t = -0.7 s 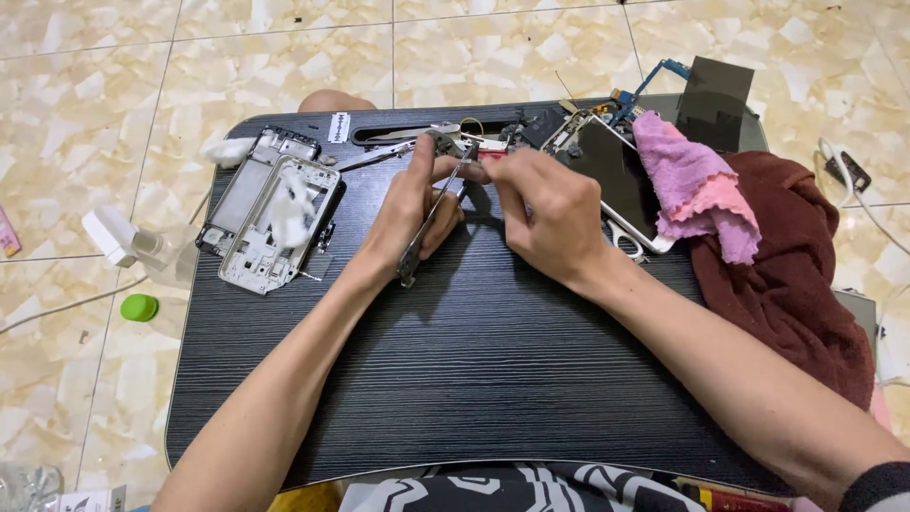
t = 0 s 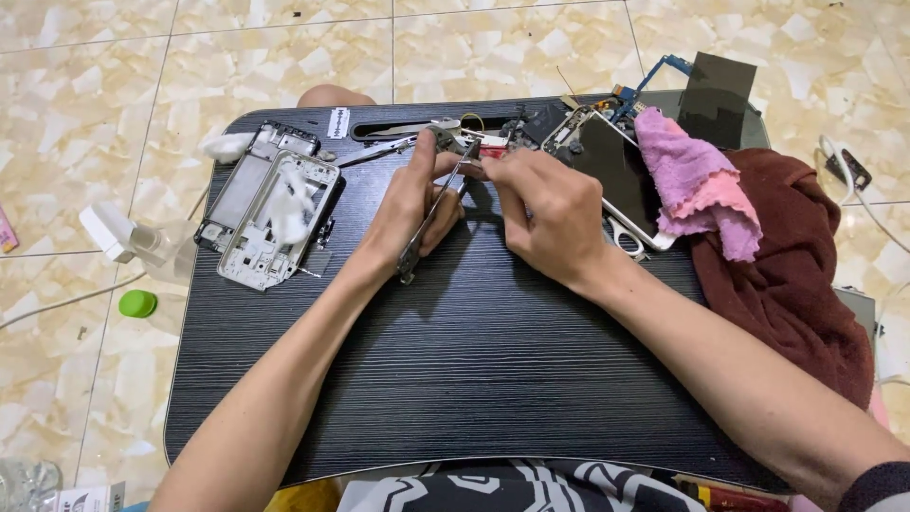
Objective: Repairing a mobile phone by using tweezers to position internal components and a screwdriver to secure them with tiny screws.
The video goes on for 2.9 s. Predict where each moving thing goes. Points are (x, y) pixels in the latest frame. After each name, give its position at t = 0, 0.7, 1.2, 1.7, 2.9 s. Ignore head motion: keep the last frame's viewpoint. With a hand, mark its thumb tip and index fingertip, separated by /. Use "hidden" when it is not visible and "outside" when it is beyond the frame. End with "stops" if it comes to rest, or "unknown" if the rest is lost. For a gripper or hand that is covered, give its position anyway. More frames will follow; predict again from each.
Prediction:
left hand: (418, 135)/(486, 171) (414, 135)/(487, 171) (414, 134)/(487, 172) (411, 135)/(488, 172) (457, 220)/(485, 158)

